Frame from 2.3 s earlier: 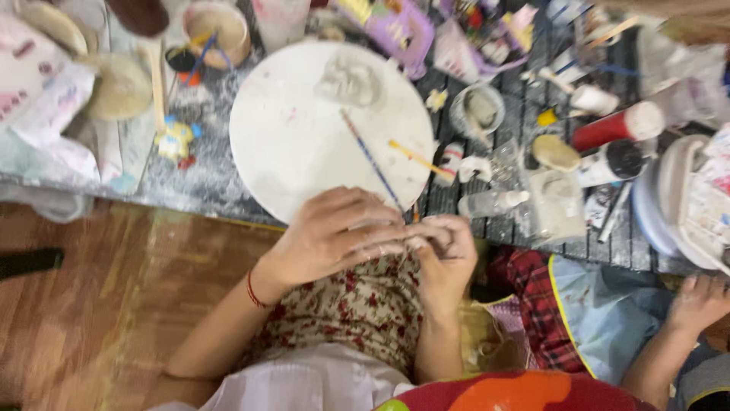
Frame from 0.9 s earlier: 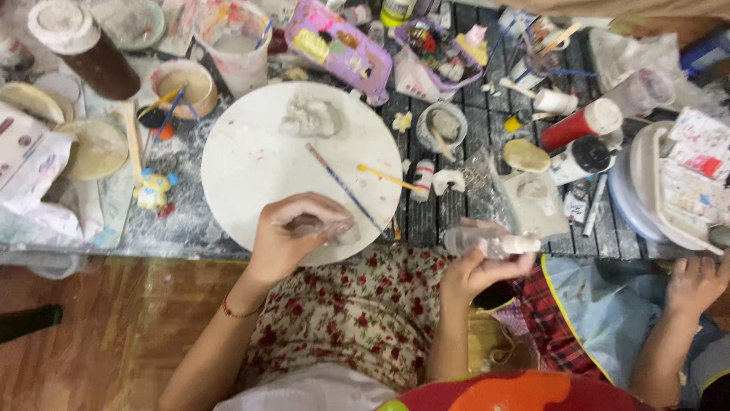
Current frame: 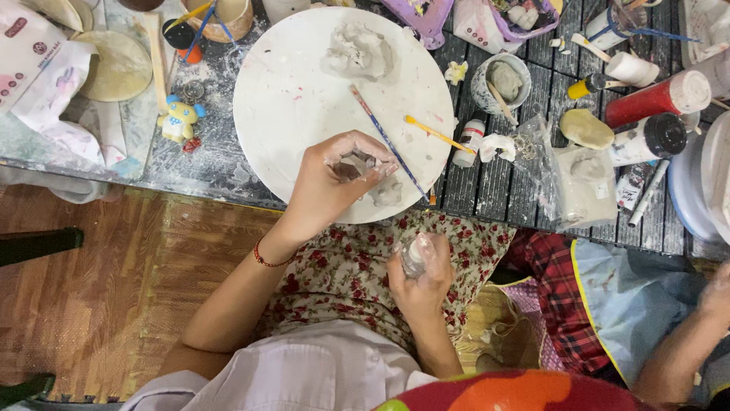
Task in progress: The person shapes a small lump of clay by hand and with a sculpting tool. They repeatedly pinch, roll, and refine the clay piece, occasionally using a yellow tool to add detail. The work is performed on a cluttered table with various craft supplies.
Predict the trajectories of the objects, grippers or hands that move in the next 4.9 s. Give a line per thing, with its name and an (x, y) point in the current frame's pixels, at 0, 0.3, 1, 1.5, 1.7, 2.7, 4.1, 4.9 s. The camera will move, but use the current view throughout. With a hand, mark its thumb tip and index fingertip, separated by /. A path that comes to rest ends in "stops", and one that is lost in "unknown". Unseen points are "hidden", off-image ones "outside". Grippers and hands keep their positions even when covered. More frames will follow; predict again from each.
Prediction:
clear spray bottle: (415, 257) (427, 257) (457, 255) (459, 254) (459, 258) (520, 182) stops
left hand: (385, 171)/(385, 164) (383, 173)/(383, 165) (378, 175)/(386, 163) (384, 175)/(386, 168) (382, 177)/(389, 164) (384, 191)/(388, 182) (381, 172)/(370, 129) (401, 176)/(382, 128)
right hand: (400, 250)/(413, 241) (410, 249)/(421, 237) (434, 243)/(480, 239) (437, 244)/(481, 241) (435, 245)/(468, 243) (474, 179)/(496, 178) (441, 210)/(453, 206) (443, 212)/(447, 206)

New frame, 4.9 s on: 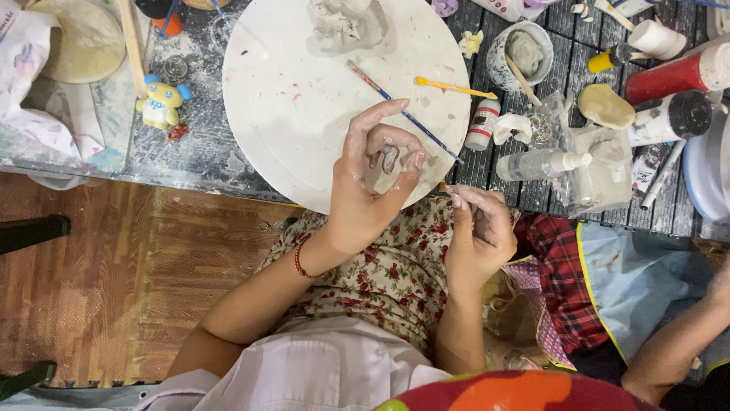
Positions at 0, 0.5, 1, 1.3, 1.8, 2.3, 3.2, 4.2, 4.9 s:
small grey clay figure: (406, 186) (406, 186) (406, 186) (406, 186) (406, 186) (406, 186) (421, 196) (455, 186) (455, 187)
left hand: (418, 162)/(398, 108) (421, 164)/(401, 109) (422, 167)/(406, 106) (421, 165)/(402, 111) (393, 170)/(391, 114) (348, 232)/(362, 154) (381, 196)/(405, 159) (427, 192)/(441, 159) (430, 193)/(444, 163)
right hand: (458, 198)/(463, 193) (440, 197)/(446, 191) (435, 194)/(437, 186) (430, 192)/(438, 184) (418, 200)/(454, 179) (378, 222)/(409, 181) (410, 217)/(436, 174) (460, 216)/(483, 210) (456, 211)/(473, 209)

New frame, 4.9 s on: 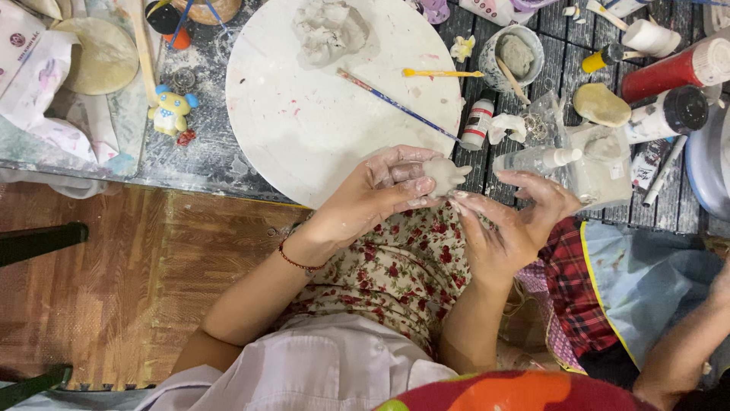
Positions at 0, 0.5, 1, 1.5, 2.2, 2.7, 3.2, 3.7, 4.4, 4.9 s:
small grey clay figure: (444, 176) (445, 175) (446, 176) (446, 177) (445, 180) (445, 180) (446, 183) (435, 172) (387, 132) (399, 141)
left hand: (423, 185)/(437, 157) (425, 183)/(434, 154) (429, 183)/(438, 154) (427, 185)/(436, 156) (424, 180)/(442, 162) (422, 182)/(442, 160) (422, 183)/(445, 158) (406, 165)/(444, 156) (360, 135)/(395, 110) (369, 141)/(407, 120)
right hand: (450, 203)/(466, 199) (455, 199)/(468, 197) (457, 198)/(470, 199) (455, 199)/(467, 199) (453, 204)/(468, 198) (452, 196)/(465, 191) (464, 204)/(475, 196) (486, 199)/(497, 186) (448, 135)/(453, 115) (453, 123)/(459, 113)

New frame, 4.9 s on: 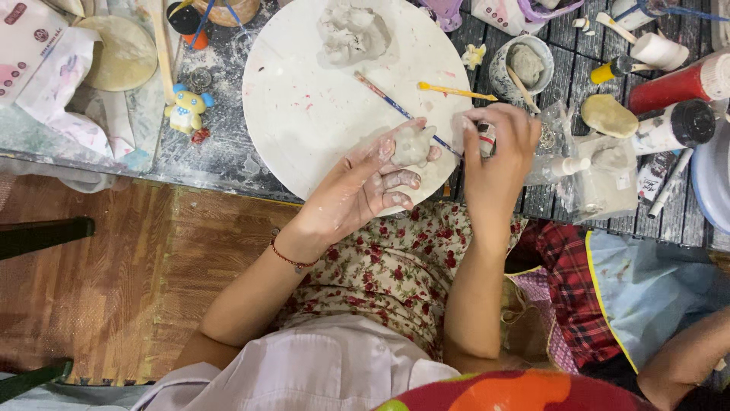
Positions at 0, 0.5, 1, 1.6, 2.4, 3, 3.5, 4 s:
small grey clay figure: (412, 145) (418, 150) (424, 150) (426, 155) stops
left hand: (385, 144)/(422, 124) (390, 145)/(427, 128) (399, 149)/(433, 128) (405, 158)/(435, 133) (403, 163)/(434, 139) (399, 156)/(436, 140) (398, 151)/(438, 140) (397, 157)/(436, 143)
right hand: (466, 129)/(472, 119) (468, 162)/(478, 159) (458, 159)/(468, 156) (445, 163)/(460, 161) (448, 168)/(460, 162) stops

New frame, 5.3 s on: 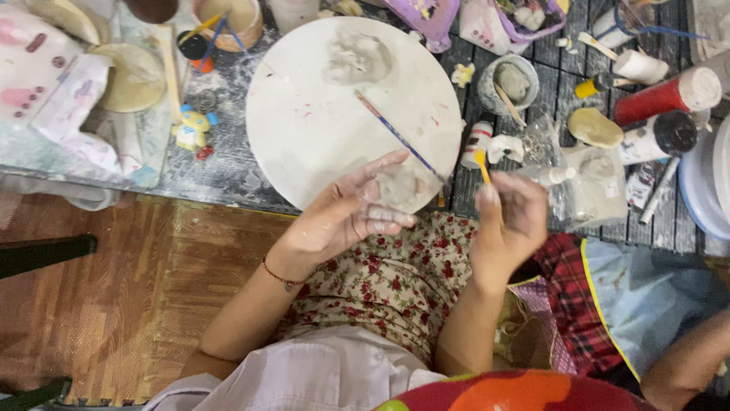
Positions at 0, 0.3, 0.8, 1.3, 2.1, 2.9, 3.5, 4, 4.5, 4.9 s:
small grey clay figure: (396, 186) (448, 237) (480, 287) (478, 290) (476, 289) (470, 287) stops
yellow sculpting tool: (485, 172) (549, 288) (552, 327) (545, 326) (545, 333) (519, 351) (518, 347) (513, 345) (512, 343) (518, 344)
left hand: (373, 186)/(404, 154) (427, 234)/(456, 209) (464, 278)/(492, 265) (462, 281)/(488, 271) (460, 280)/(487, 270) (450, 292)/(465, 268) (447, 291)/(458, 270) (447, 291)/(456, 271) (450, 297)/(456, 274) (453, 292)/(461, 270)
right hand: (486, 187)/(498, 181) (578, 288)/(587, 282) (542, 336)/(555, 330) (539, 334)/(554, 330) (535, 338)/(552, 337) (511, 361)/(533, 370) (510, 357)/(529, 368) (501, 353)/(524, 367) (501, 352)/(521, 364) (512, 353)/(528, 358)

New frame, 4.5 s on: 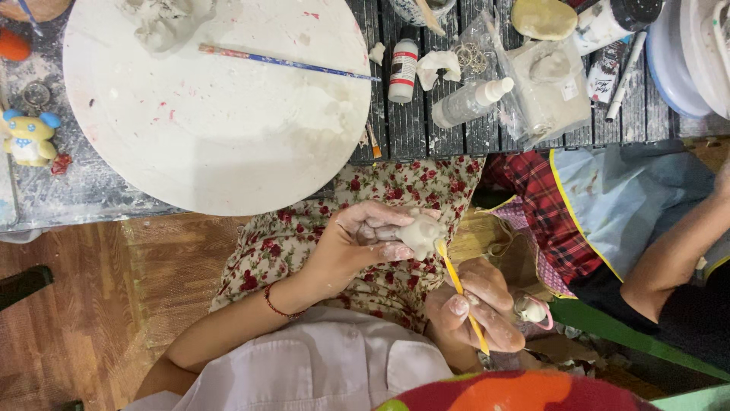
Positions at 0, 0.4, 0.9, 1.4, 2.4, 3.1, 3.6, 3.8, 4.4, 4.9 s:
small grey clay figure: (421, 235) (423, 232) (414, 219) (418, 222) (419, 222) (419, 224) (420, 224) (419, 225) (422, 231) (430, 240)
yellow sculpting tool: (463, 297) (470, 295) (497, 254) (482, 264) (479, 252) (480, 254) (479, 253) (479, 252) (495, 245) (499, 255)
left hand: (401, 252)/(404, 225) (403, 246)/(408, 219) (393, 211)/(426, 194) (396, 217)/(427, 199) (400, 222)/(425, 199) (399, 223)/(423, 200) (399, 224)/(422, 201) (400, 224)/(423, 201) (399, 229)/(428, 206) (410, 243)/(437, 209)
right hand: (461, 300)/(485, 308) (473, 299)/(492, 299) (509, 255)/(509, 251) (492, 259)/(502, 258) (491, 246)/(494, 249) (491, 247)/(494, 250) (491, 247)/(493, 251) (491, 247)/(493, 251) (507, 243)/(504, 245) (513, 253)/(514, 247)

